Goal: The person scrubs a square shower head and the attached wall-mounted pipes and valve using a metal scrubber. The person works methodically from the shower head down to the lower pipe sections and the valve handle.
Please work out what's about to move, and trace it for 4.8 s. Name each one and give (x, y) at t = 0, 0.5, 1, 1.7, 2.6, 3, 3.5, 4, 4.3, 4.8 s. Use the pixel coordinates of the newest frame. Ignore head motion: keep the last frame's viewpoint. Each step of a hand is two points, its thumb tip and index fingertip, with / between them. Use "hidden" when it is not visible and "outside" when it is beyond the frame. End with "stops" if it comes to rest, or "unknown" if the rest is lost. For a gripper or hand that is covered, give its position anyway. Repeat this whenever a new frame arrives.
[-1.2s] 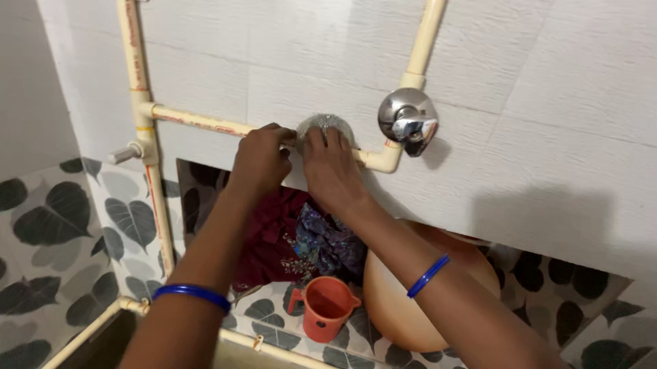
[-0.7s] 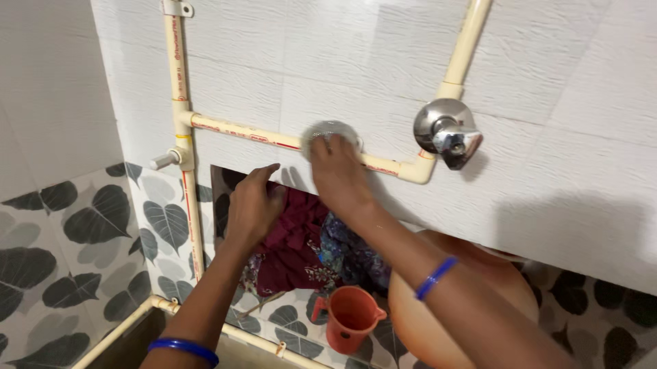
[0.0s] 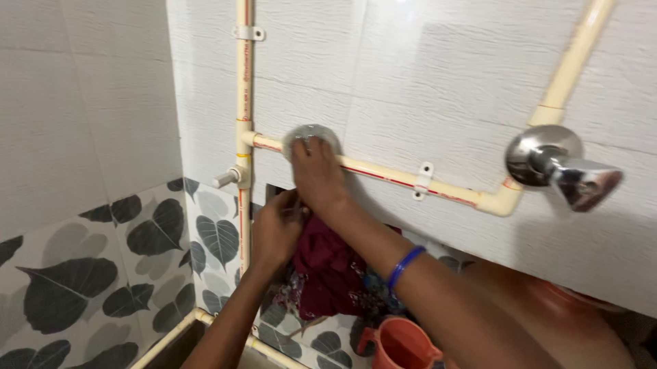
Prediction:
steel wool scrubber: (310, 140) (293, 142) (277, 133) (420, 171) (426, 171) (444, 177) (472, 190) (464, 186) (492, 207) (571, 172)
left hand: (305, 209)/(299, 191) (274, 221)/(268, 207) (275, 225)/(272, 211) (356, 197)/(373, 170) (357, 198)/(373, 180) (358, 200)/(371, 180) (356, 198)/(372, 178) (359, 203)/(376, 177) (385, 200)/(389, 183) (419, 185)/(420, 187)
right hand: (302, 168)/(300, 153) (287, 171)/(285, 153) (272, 162)/(272, 148) (415, 211)/(404, 183) (416, 206)/(411, 184) (432, 213)/(429, 189) (487, 236)/(470, 191) (476, 229)/(469, 199) (505, 235)/(499, 207) (562, 180)/(563, 176)

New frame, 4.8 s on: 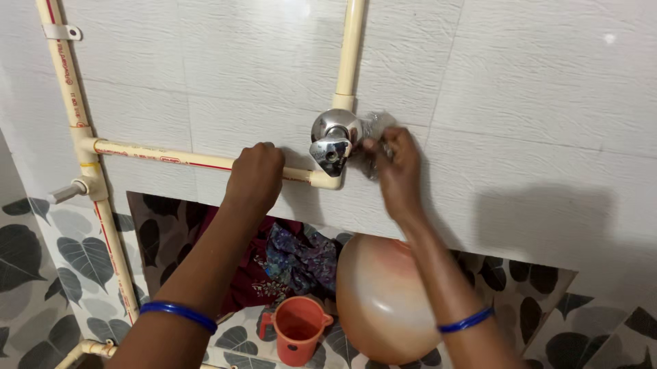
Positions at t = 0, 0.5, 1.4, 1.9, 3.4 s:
steel wool scrubber: (376, 138) (354, 84) (336, 15) hidden (329, 68)
right hand: (369, 146)/(373, 143) (338, 96)/(352, 89) (330, 41)/(336, 17) outside (323, 92)/(329, 79)

